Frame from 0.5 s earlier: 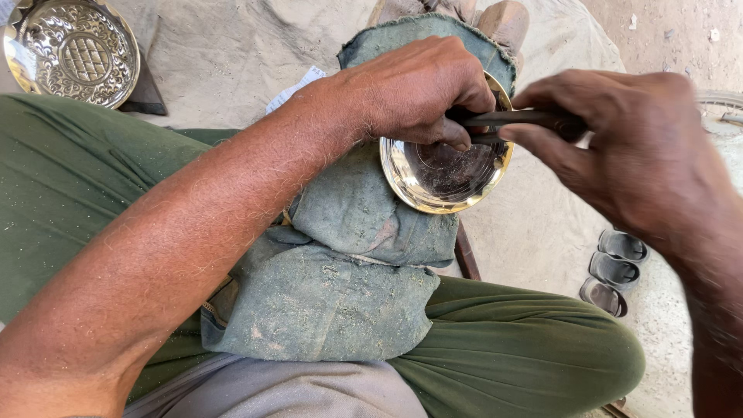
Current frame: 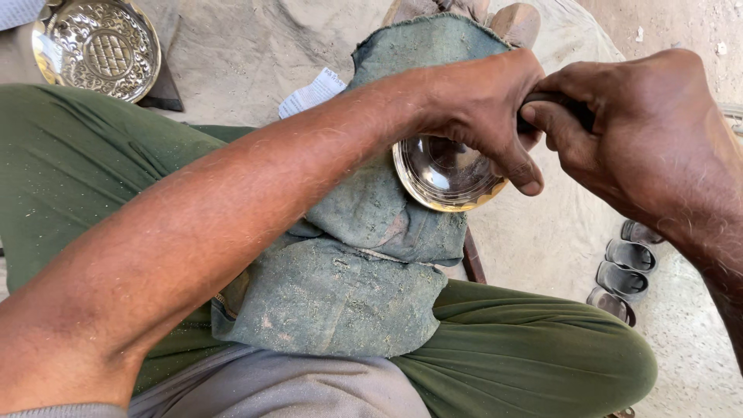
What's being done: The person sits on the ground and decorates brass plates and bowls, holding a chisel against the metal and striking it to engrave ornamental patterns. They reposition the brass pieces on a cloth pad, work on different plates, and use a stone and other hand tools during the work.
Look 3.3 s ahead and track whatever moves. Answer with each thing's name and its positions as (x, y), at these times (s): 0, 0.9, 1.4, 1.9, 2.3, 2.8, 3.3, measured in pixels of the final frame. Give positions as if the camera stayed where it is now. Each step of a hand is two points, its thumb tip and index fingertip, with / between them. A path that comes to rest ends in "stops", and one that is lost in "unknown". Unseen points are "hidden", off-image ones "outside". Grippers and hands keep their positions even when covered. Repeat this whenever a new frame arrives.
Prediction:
dark metal divider compass: (550, 104) (537, 96) (531, 114) (467, 125) (456, 115) (472, 122) (533, 116)
small shiny brass bowl: (455, 146) (456, 138) (456, 137) (448, 130) (434, 125) (437, 124) (455, 149)
left hand: (530, 186)/(521, 146) (516, 144)/(510, 133) (502, 150)/(510, 130) (404, 110)/(394, 83) (402, 112)/(389, 57) (394, 107)/(385, 71) (506, 125)/(524, 89)
right hand: (538, 113)/(536, 93) (526, 108)/(529, 90) (528, 129)/(528, 112) (477, 121)/(500, 143) (472, 94)/(493, 133) (493, 147)/(510, 143) (545, 141)/(548, 123)

